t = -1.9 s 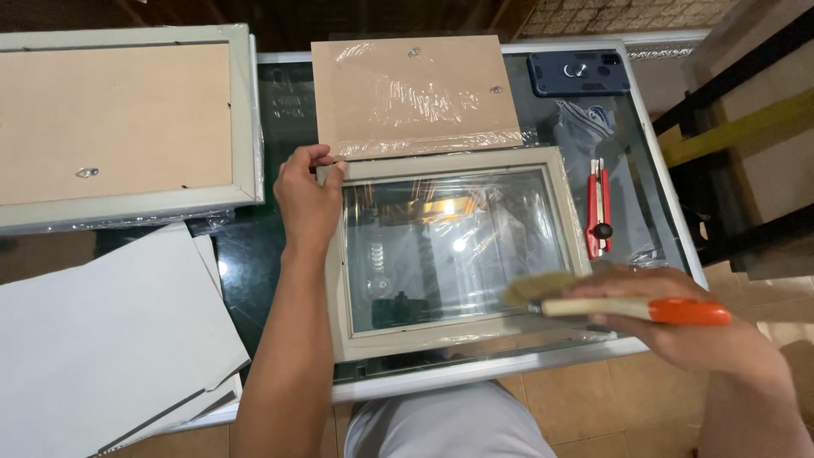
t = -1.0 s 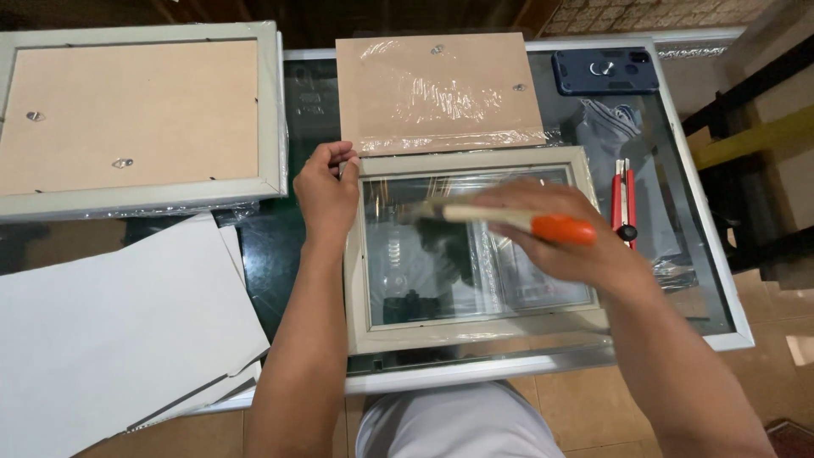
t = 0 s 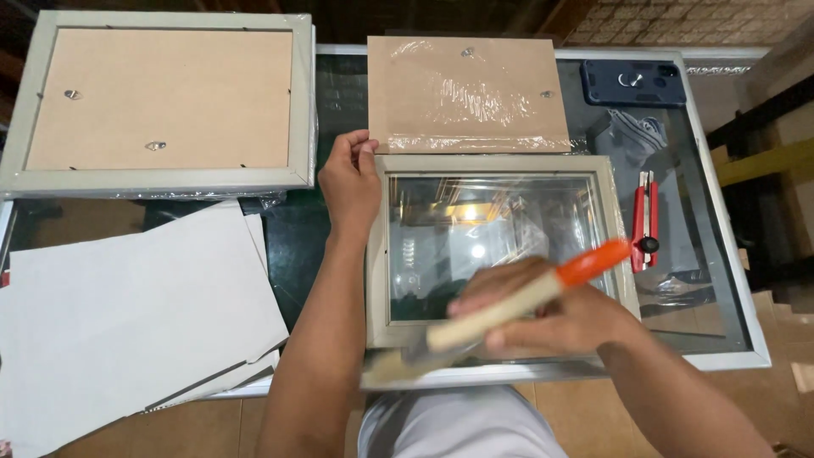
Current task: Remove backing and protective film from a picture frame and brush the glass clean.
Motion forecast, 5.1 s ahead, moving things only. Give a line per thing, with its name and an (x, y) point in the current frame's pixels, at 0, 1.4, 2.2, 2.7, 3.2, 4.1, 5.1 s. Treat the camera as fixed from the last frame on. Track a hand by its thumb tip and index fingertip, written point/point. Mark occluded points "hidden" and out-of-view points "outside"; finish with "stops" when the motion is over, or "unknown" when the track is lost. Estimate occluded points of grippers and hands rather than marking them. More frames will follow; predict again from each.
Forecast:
wooden paintbrush with orange tip: (490, 318) (457, 259) (455, 288) (691, 241) (643, 214) (448, 253) (637, 208)
left hand: (365, 152)/(369, 139) (385, 156)/(374, 138) (385, 155)/(374, 138) (382, 156)/(373, 138) (381, 155)/(374, 139) stops
right hand: (504, 333)/(468, 303) (446, 271)/(438, 228) (441, 297)/(431, 248) (662, 249)/(658, 206) (634, 240)/(625, 211) (432, 271)/(423, 232) (639, 224)/(621, 192)

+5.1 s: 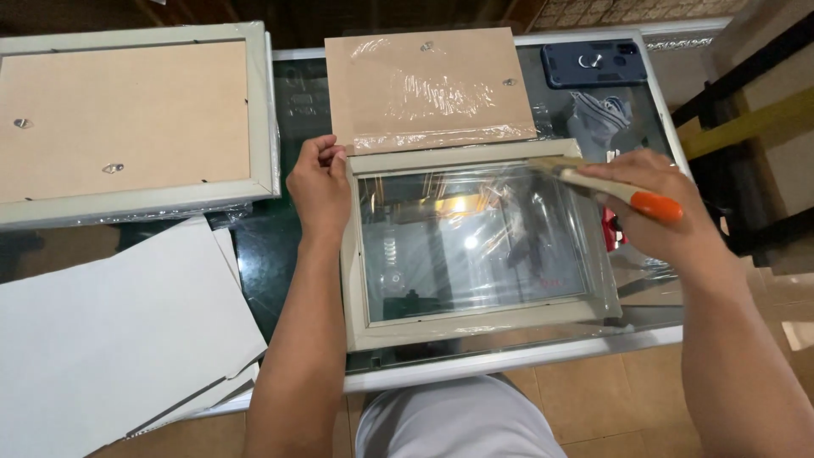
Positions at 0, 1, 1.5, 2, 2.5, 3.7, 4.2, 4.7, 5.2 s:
wooden paintbrush with orange tip: (598, 184) (654, 241) (434, 269) (641, 242) (426, 223) (652, 146) (561, 152) (630, 280) (506, 204)
left hand: (339, 159)/(334, 142) (344, 158)/(336, 144) (342, 156)/(333, 142) (344, 158)/(336, 143) (343, 156)/(334, 142) (341, 149)/(330, 138) (471, 148)/(460, 134) (467, 148)/(459, 138) (423, 151)/(405, 137)
right hand: (602, 200)/(581, 171) (661, 249)/(651, 238) (414, 285)/(420, 244) (625, 258)/(617, 235) (414, 236)/(415, 201) (633, 156)/(636, 129) (565, 167)/(558, 145) (630, 284)/(597, 274) (517, 225)/(503, 203)

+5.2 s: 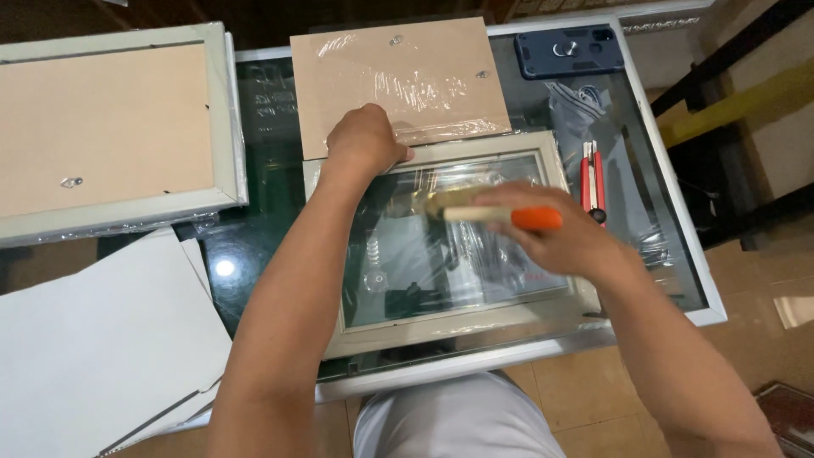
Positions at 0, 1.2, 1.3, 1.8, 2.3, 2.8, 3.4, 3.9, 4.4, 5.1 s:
wooden paintbrush with orange tip: (481, 212) (374, 204) (376, 266) (448, 195) (440, 189) (488, 177) (297, 187) (509, 219) (273, 258) (481, 264)
left hand: (400, 159)/(382, 145) (341, 167)/(321, 155) (338, 168)/(318, 157) (365, 166)/(406, 159) (457, 199)/(445, 163) (510, 187)/(498, 171) (321, 220)/(332, 198) (533, 230)/(521, 214) (312, 274)/(310, 253) (494, 278)/(489, 262)
right hand: (492, 233)/(477, 211) (378, 222)/(349, 210) (383, 261)/(357, 268) (444, 211)/(437, 192) (566, 114)/(557, 103) (541, 141)/(527, 132) (541, 147)/(530, 134) stops

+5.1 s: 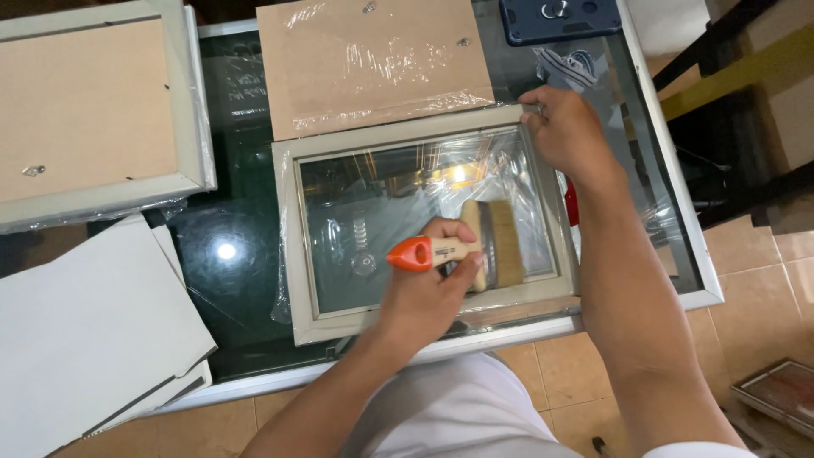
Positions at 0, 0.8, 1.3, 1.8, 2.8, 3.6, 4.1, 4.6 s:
wooden paintbrush with orange tip: (460, 248) (363, 196) (356, 284) (398, 154) (359, 240) (367, 288) (640, 229) (530, 190)
left hand: (475, 263)/(469, 246) (310, 194)/(300, 175) (293, 157)/(297, 138) (295, 158)/(296, 143) (304, 161)/(300, 148) (302, 156)/(292, 137) (349, 145)/(339, 128) (435, 125)/(416, 101)
right hand: (531, 122)/(524, 105) (380, 233)/(369, 214) (376, 278)/(338, 274) (361, 178)/(364, 123) (356, 261)/(333, 209) (360, 311)/(336, 257) (611, 244)/(596, 195) (533, 200)/(504, 181)

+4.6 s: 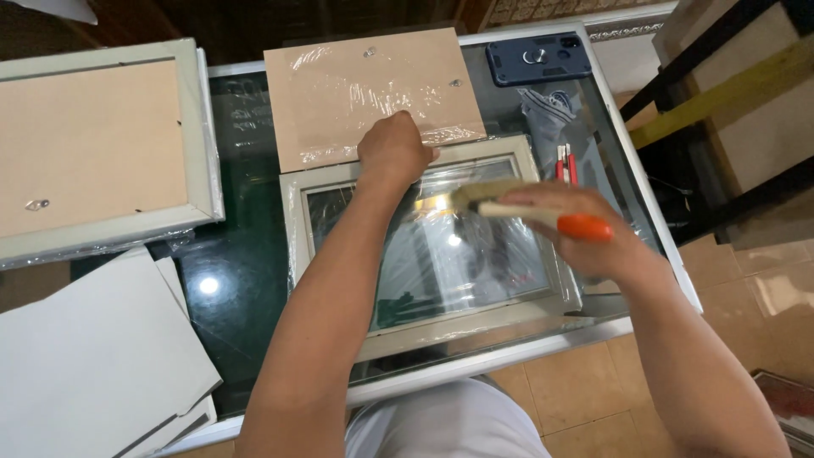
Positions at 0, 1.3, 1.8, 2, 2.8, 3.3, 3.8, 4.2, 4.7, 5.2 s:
wooden paintbrush with orange tip: (521, 211) (455, 253) (418, 334) (419, 309) (463, 205) (488, 179) (428, 241) (563, 227) (532, 248) (525, 195)
left hand: (426, 154)/(406, 133) (355, 161)/(335, 161) (335, 175)/(308, 165) (334, 176)/(311, 166) (294, 181)/(292, 173) (295, 182)/(298, 178) (296, 180)/(292, 174) (299, 182)/(292, 175) (528, 294)/(528, 218) (524, 217)/(518, 188)
right hand: (525, 220)/(498, 204) (451, 263)/(422, 239) (439, 352)/(388, 331) (439, 307)/(383, 303) (432, 230)/(435, 186) (467, 202)/(466, 161) (409, 262)/(405, 213) (540, 245)/(538, 213) (536, 279)/(541, 265) (560, 285)/(553, 299)

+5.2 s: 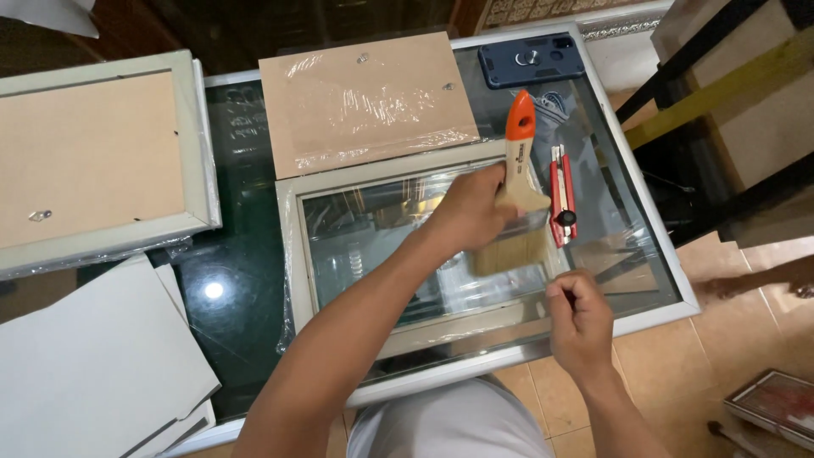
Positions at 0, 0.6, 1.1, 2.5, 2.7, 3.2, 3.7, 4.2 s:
wooden paintbrush with orange tip: (519, 193) (471, 242) (440, 155) (365, 278) (379, 348) (420, 321) (474, 274) (618, 202)
left hand: (518, 215)/(513, 186) (468, 260)/(471, 235) (436, 194)/(439, 166) (358, 288)/(366, 269) (363, 360)/(360, 337) (371, 341)/(368, 295) (307, 335)/(297, 295) (304, 261)/(287, 224)
right hand: (554, 283)/(548, 297) (492, 335)/(488, 324) (478, 340)/(476, 329) (449, 345)/(436, 335) (450, 349)/(437, 334) (408, 340)/(374, 287) (456, 287)/(445, 243) (603, 188)/(636, 205)

